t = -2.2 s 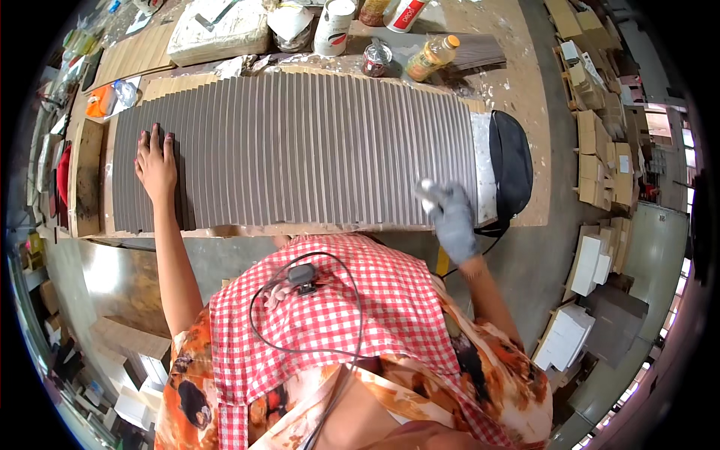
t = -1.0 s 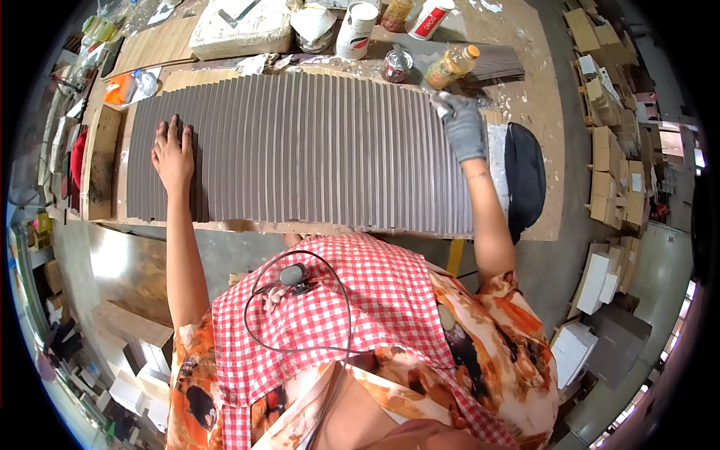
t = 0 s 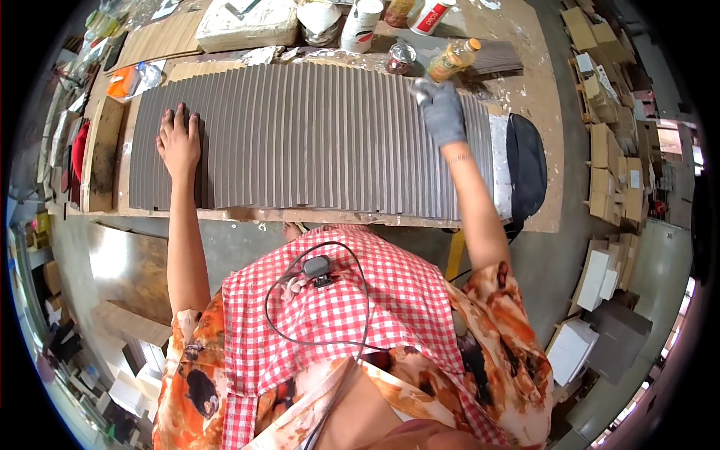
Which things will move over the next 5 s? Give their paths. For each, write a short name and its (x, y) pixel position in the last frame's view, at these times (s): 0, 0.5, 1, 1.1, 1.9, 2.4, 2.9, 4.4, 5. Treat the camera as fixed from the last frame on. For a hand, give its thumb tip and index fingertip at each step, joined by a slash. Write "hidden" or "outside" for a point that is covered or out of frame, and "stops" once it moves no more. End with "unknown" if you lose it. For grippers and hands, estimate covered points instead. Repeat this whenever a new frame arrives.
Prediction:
small sanding block: (419, 90) (412, 142) (419, 190) (422, 219) (397, 74) (386, 99) (396, 211) (377, 94) (384, 181)
right hand: (419, 98)/(416, 85) (417, 155)/(414, 137) (421, 201)/(422, 181) (429, 226)/(430, 209) (399, 79)/(399, 73) (392, 112)/(390, 93) (405, 213)/(402, 196) (379, 93)/(377, 83) (394, 185)/(383, 167)

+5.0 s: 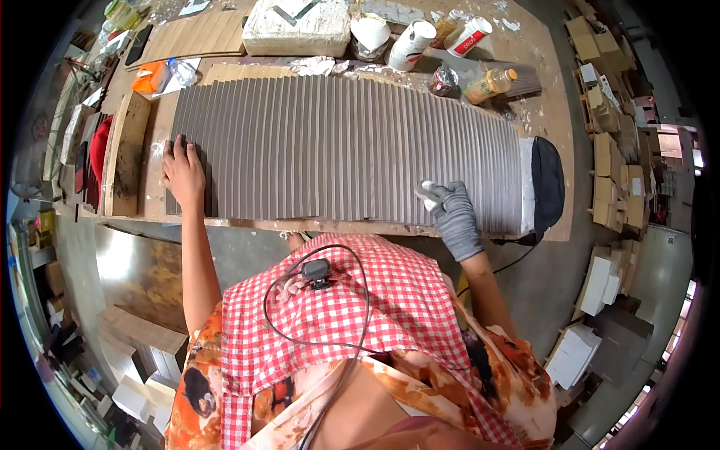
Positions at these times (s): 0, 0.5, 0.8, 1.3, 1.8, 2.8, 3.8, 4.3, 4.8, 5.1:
small sanding block: (425, 195) (428, 231) (424, 215) (422, 178) (421, 92) (412, 202) (420, 173) (422, 80) (387, 95) (400, 205)
right hand: (434, 199)/(426, 182) (435, 238)/(432, 220) (428, 222)/(425, 206) (428, 182)/(431, 178) (423, 92)/(420, 81) (416, 210)/(412, 195) (421, 177)/(420, 171) (420, 81)/(419, 72) (387, 99)/(386, 89) (409, 212)/(402, 193)

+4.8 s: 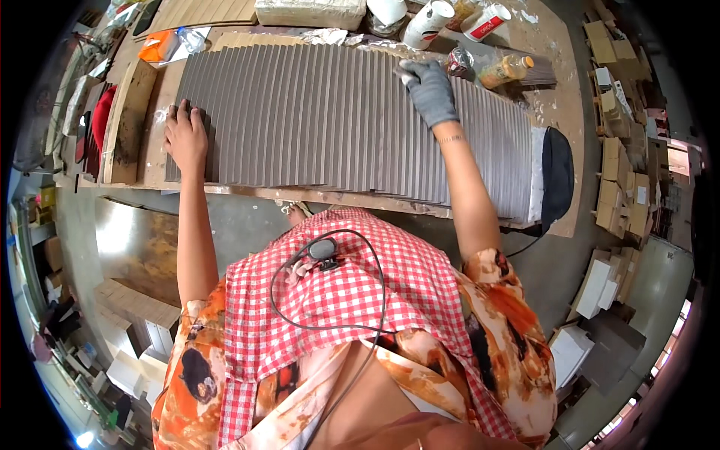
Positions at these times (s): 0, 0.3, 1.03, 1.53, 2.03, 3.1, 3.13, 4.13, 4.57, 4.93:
small sanding block: (403, 71) (411, 181) (404, 159) (396, 66) (392, 76) (409, 186) (405, 185) (377, 66) (364, 64) (367, 52)
right hand: (403, 75)/(403, 65) (420, 188)/(414, 169) (404, 166)/(401, 152) (400, 73)/(395, 65) (391, 74)/(393, 65) (413, 194)/(413, 177) (409, 194)/(407, 178) (386, 74)/(379, 63) (369, 68)/(365, 60) (365, 54)/(371, 46)

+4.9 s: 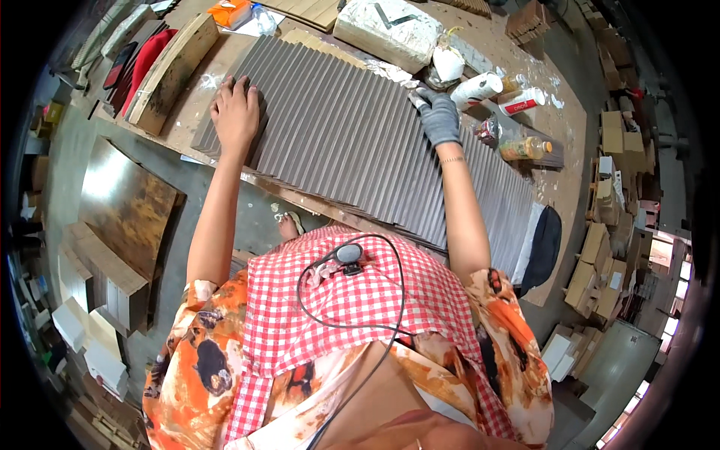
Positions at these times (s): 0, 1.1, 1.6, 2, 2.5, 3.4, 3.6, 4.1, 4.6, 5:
small sanding block: (416, 98) (380, 199) (375, 194) (382, 145) (400, 86) (376, 180) (376, 216) (397, 143) (415, 82) (385, 115)
right hand: (415, 99)/(421, 94) (386, 208)/(389, 195) (376, 192)/(383, 192) (386, 150)/(386, 142) (399, 87)/(401, 82) (375, 183)/(385, 182) (377, 220)/(378, 210) (396, 148)/(399, 139) (408, 81)/(412, 75) (388, 112)/(390, 103)

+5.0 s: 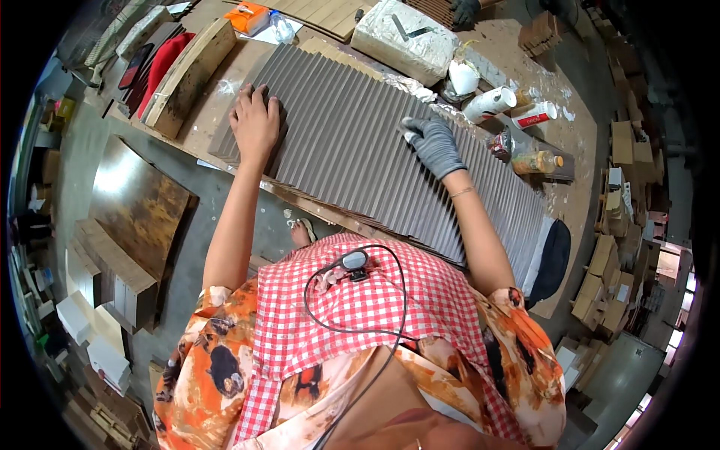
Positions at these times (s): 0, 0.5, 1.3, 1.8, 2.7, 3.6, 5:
small sanding block: (405, 128) (410, 118) (374, 215) (390, 163) (393, 117) (389, 136) (354, 199)
right hand: (409, 125)/(410, 116) (410, 119)/(412, 113) (378, 214)/(378, 201) (392, 168)/(392, 160) (392, 109)/(398, 103) (395, 139)/(395, 132) (357, 199)/(358, 193)

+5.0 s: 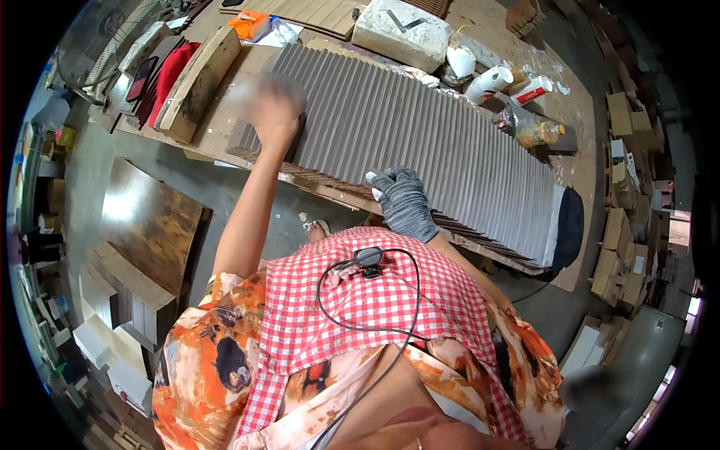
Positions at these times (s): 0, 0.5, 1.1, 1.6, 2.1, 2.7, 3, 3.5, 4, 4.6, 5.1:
small sanding block: (371, 184) (394, 83) (393, 74) (379, 98) (366, 163) (366, 176) (366, 139) (372, 103) (380, 77) (378, 121) (371, 144)
left hand: (289, 95)/(274, 83) (286, 96)/(271, 85) (286, 97)/(272, 85) (288, 96)/(274, 84) (290, 94)/(276, 82) (291, 94)/(276, 82) (290, 94)/(275, 82) (285, 97)/(271, 85) (283, 98)/(270, 88) (359, 121)/(368, 116) (365, 150)/(370, 135)
right hand: (375, 184)/(375, 179) (396, 84)/(394, 81) (395, 76)/(393, 72) (385, 98)/(387, 94) (370, 162)/(375, 157) (365, 185)/(364, 174) (369, 146)/(367, 134) (371, 103)/(377, 104) (392, 74)/(383, 68) (395, 122)/(385, 111) (383, 140)/(373, 137)

